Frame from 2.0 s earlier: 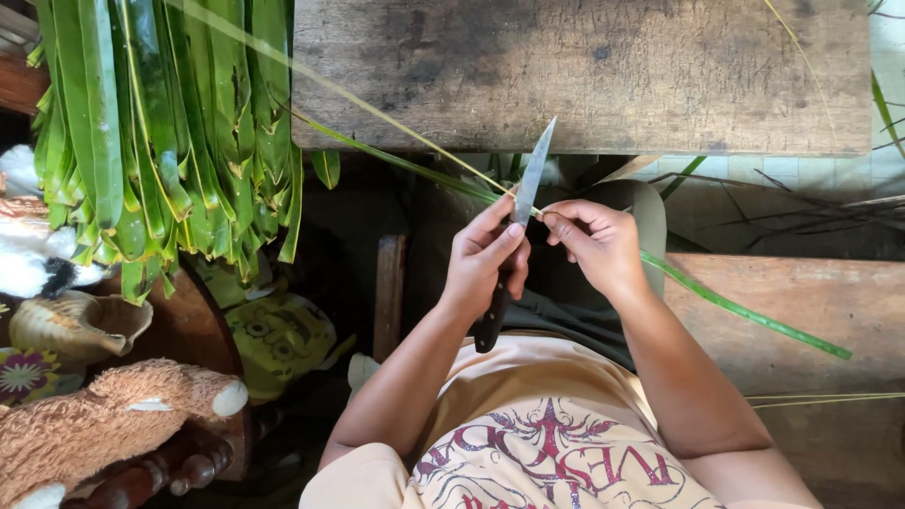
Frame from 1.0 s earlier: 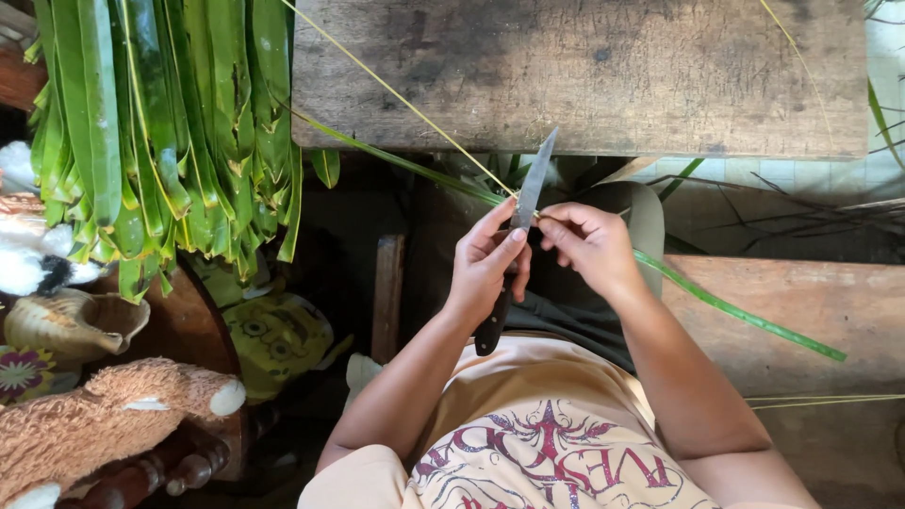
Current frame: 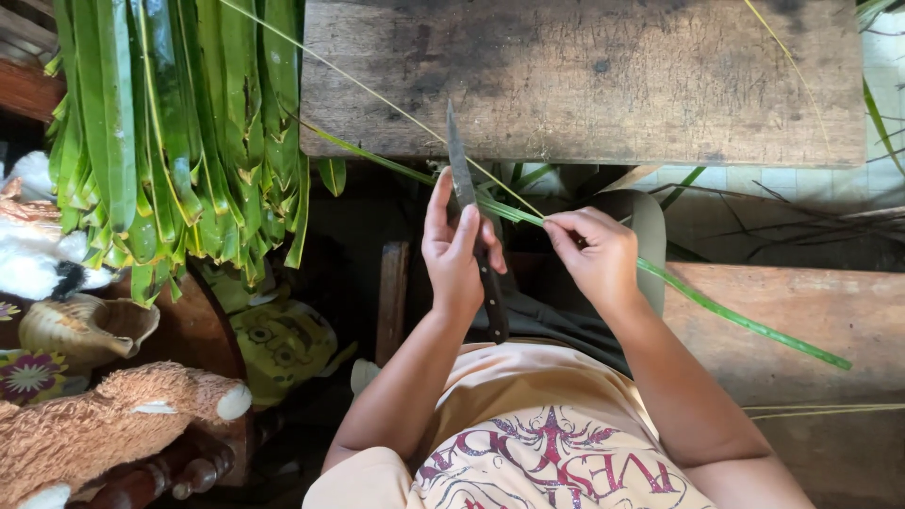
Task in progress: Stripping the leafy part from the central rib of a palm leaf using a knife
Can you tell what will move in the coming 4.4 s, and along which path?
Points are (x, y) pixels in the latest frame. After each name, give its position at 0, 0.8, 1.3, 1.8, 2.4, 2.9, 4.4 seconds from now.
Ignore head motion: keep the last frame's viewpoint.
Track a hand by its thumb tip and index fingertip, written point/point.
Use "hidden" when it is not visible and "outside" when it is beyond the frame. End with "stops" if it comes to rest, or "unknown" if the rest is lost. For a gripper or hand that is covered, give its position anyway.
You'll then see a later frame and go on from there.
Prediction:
black-handled knife: (470, 212) (530, 238) (501, 215) (507, 221) (538, 240) (509, 222) (525, 234)
thin yellow palm rib: (389, 105) (676, 243) (545, 218) (536, 216) (528, 195) (538, 217) (544, 217)
left hand: (473, 210)/(448, 172) (531, 248)/(522, 198) (501, 224)/(493, 187) (507, 228)/(499, 182) (538, 246)/(533, 197) (510, 226)/(500, 182) (523, 240)/(515, 196)
right hand: (551, 223)/(545, 222) (561, 209)/(570, 215) (565, 231)/(556, 230) (541, 226)/(534, 224) (549, 220)/(540, 226) (544, 226)/(534, 224) (554, 225)/(544, 218)

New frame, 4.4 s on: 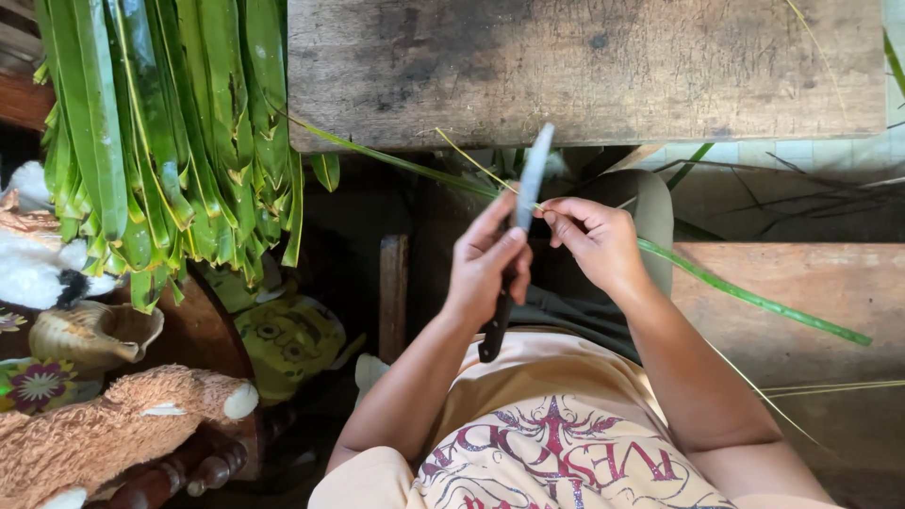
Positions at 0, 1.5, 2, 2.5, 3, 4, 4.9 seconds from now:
black-handled knife: (520, 226) (510, 216) (523, 227) (526, 231) (507, 216) (513, 226) (502, 213)
thin yellow palm rib: (540, 208) (666, 289) stops
left hand: (519, 233)/(509, 187) (512, 222)/(500, 177) (525, 232)/(518, 191) (529, 237)/(519, 190) (507, 220)/(497, 182) (514, 229)/(506, 196) (501, 217)/(495, 184)

